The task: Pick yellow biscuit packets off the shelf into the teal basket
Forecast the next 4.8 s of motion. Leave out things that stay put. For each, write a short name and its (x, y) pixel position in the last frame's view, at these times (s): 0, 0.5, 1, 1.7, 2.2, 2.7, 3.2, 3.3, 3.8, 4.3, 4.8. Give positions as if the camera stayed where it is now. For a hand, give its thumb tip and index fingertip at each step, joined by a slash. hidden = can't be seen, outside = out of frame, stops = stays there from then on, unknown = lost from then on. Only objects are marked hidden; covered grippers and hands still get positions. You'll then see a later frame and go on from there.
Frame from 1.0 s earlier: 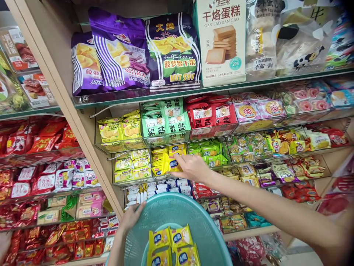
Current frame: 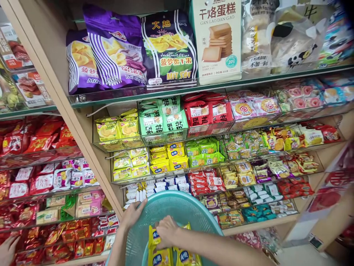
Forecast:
yellow biscuit packet: hidden hidden hidden hidden hidden hidden (156, 152) (156, 151) (156, 152) (156, 183) (182, 236)
right hand: (158, 251)/(162, 233) (150, 248)/(158, 225) (159, 153)/(154, 148) (158, 153)/(157, 152) (160, 153)/(158, 151) (163, 153)/(159, 153) (163, 153)/(161, 152) (163, 153)/(161, 152) (163, 154)/(160, 151) (165, 187)/(160, 181) (184, 234)/(180, 228)

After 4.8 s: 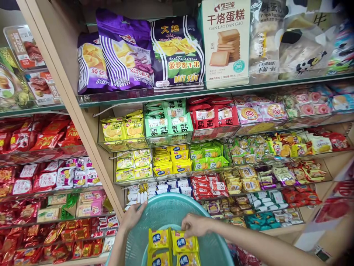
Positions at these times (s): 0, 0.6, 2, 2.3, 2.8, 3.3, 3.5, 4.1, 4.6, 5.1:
teal plastic basket: (171, 236) (172, 237) (198, 247) (201, 249) (196, 246) (183, 244) (180, 241) (181, 239) (173, 236) (174, 236)
yellow biscuit packet: (184, 241) (183, 244) (217, 263) (219, 263) (209, 261) (196, 258) (193, 255) (187, 249) stops
left hand: (147, 202)/(142, 214) (147, 204)/(145, 215) (175, 208)/(170, 221) (177, 209)/(173, 222) (172, 208)/(168, 220) (164, 209)/(161, 218) (160, 207)/(157, 220) (152, 211)/(151, 221) (143, 214)/(142, 225) (145, 210)/(145, 219)
right hand: (186, 240)/(182, 232) (183, 238)/(179, 235) outside/(211, 253) outside/(208, 251) outside/(197, 243) outside/(187, 243) outside/(185, 242) (182, 186)/(178, 177) (182, 156)/(180, 153) (183, 154)/(180, 152)

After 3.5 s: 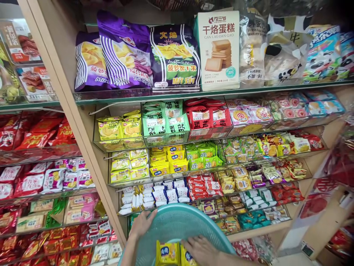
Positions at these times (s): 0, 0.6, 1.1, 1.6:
teal plastic basket: (177, 243) (178, 240) (169, 239) (171, 237)
yellow biscuit packet: (190, 256) (185, 246) stops
left hand: (157, 209)/(153, 222) (148, 213)/(147, 224) (138, 217)/(137, 229) (141, 213)/(140, 222)
right hand: outside/(181, 244) (180, 185)/(175, 176) (179, 156)/(177, 153) (179, 155)/(177, 152)

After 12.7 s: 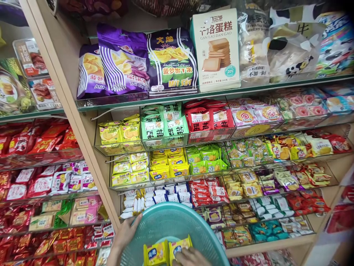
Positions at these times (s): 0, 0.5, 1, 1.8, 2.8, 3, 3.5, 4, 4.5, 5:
teal plastic basket: (169, 242) (169, 242) (169, 243) (169, 244) (168, 242) (168, 243) (168, 244) (169, 244) (174, 247) (187, 255)
yellow biscuit packet: hidden hidden hidden hidden hidden hidden (174, 160) (176, 160) (186, 168) (198, 205)
left hand: (142, 215)/(141, 224) (140, 216)/(139, 224) (139, 216)/(139, 224) (139, 216)/(139, 225) (139, 217)/(139, 223) (139, 216)/(139, 222) (140, 215)/(139, 223) (141, 215)/(140, 225) (145, 216)/(144, 229) (156, 215)/(154, 228)
right hand: outside/(176, 264) (165, 164)/(166, 155) (166, 156)/(171, 150) (175, 154)/(173, 152) (175, 155)/(173, 154) (175, 155)/(173, 155) (176, 158)/(173, 156) (181, 160)/(176, 158) (189, 171)/(190, 167) (203, 203)/(196, 198)

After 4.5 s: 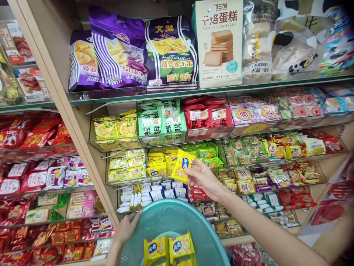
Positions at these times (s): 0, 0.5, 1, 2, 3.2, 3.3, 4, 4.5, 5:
teal plastic basket: (169, 239) (181, 247) (181, 250) (176, 245) (172, 245) stops
yellow biscuit packet: (183, 166) (194, 202) (194, 230) (163, 243) (157, 248) (157, 248) (158, 248) (157, 250) (158, 253)
left hand: (142, 211)/(140, 223) (153, 210)/(151, 221) (150, 211)/(148, 218) (146, 213)/(145, 223) (144, 211)/(142, 221) (144, 211)/(142, 223) (144, 210)/(143, 221) (144, 211)/(143, 218) (142, 212)/(140, 224)
right hand: (185, 169)/(187, 165) (198, 200)/(191, 194) (194, 217)/(187, 222) (167, 261)/(158, 234) outside/(153, 238) outside/(152, 239) (165, 262)/(150, 237) (163, 264)/(149, 241) (155, 242)/(146, 218)

